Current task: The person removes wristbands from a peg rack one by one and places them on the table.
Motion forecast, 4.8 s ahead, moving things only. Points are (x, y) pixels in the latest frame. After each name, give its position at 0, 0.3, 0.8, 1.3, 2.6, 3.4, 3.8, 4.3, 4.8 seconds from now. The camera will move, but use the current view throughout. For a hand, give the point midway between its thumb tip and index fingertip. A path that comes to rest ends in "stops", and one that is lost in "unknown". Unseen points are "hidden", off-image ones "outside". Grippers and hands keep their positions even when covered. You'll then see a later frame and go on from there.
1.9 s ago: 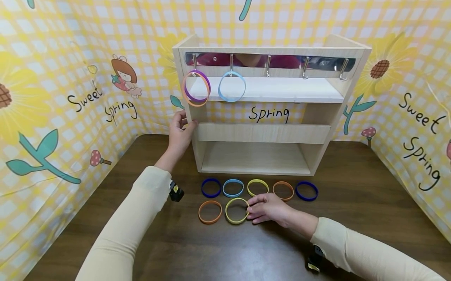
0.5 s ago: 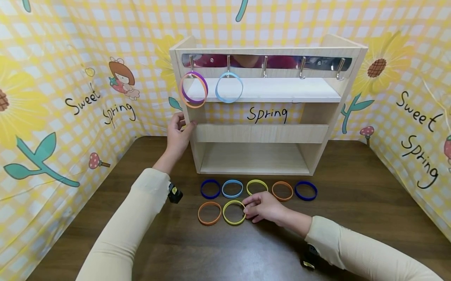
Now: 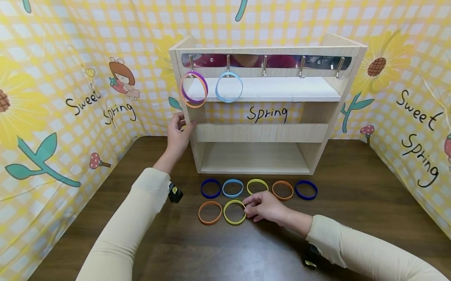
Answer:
light blue wristband: (229, 87) (229, 87) (229, 87) (229, 87) (229, 87) (231, 87) (231, 86) (233, 88) (238, 117)
right hand: (236, 206) (236, 205) (233, 186) (228, 150) (225, 104) (226, 99) (228, 95) (231, 97) (240, 122)

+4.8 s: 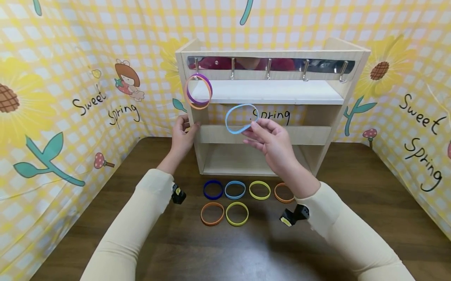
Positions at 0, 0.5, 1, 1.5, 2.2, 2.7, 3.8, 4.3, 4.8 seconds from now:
light blue wristband: (242, 119) (249, 142) (257, 160) (259, 181) (261, 204) (262, 211) stops
right hand: (244, 123) (252, 145) (259, 160) (261, 180) (262, 200) (262, 205) (262, 206) (263, 203) (256, 178)

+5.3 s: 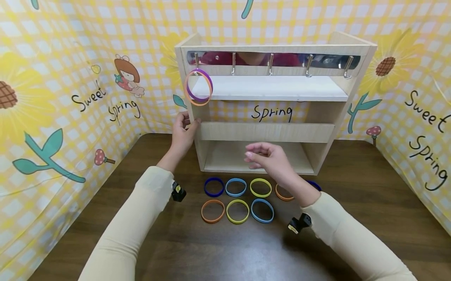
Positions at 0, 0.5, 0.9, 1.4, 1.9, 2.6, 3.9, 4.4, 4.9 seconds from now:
orange wristband: (198, 89) (198, 89) (198, 89) (198, 89) (199, 88) (197, 85) (217, 95) (236, 117) (252, 138)
right hand: (239, 151) (221, 126) (209, 109) (200, 103) (199, 100) (201, 92) (221, 102) (240, 121) (257, 141)

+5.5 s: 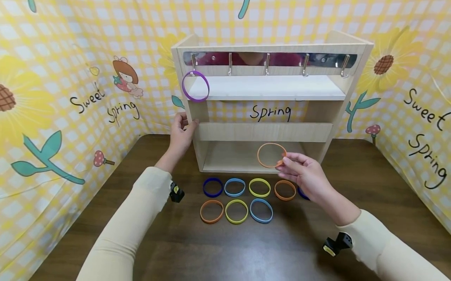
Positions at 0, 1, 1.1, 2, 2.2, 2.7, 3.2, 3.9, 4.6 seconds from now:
orange wristband: (272, 155) (289, 184) (289, 187) (289, 206) (288, 207) (287, 210) (287, 210) (286, 210) (284, 213)
right hand: (274, 157) (290, 184) (291, 187) (291, 204) (290, 205) (289, 207) (288, 208) (288, 209) (288, 198)

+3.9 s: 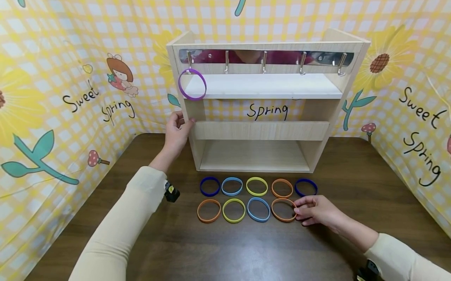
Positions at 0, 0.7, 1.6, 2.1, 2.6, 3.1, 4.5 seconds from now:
right hand: (285, 207) (285, 197) (253, 162) (234, 136) (213, 116) (198, 105) (194, 95)

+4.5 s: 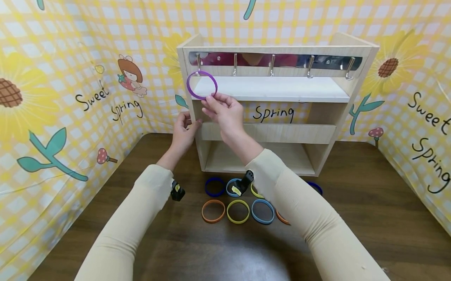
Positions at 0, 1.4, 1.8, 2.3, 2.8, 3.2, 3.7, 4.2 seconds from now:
purple wristband: (202, 85) (225, 103) (246, 120) (276, 147) (298, 161) (311, 172) (323, 186) (322, 201)
right hand: (202, 96) (231, 111) (251, 125) (280, 148) (302, 162) (313, 172) (327, 187) (325, 200)

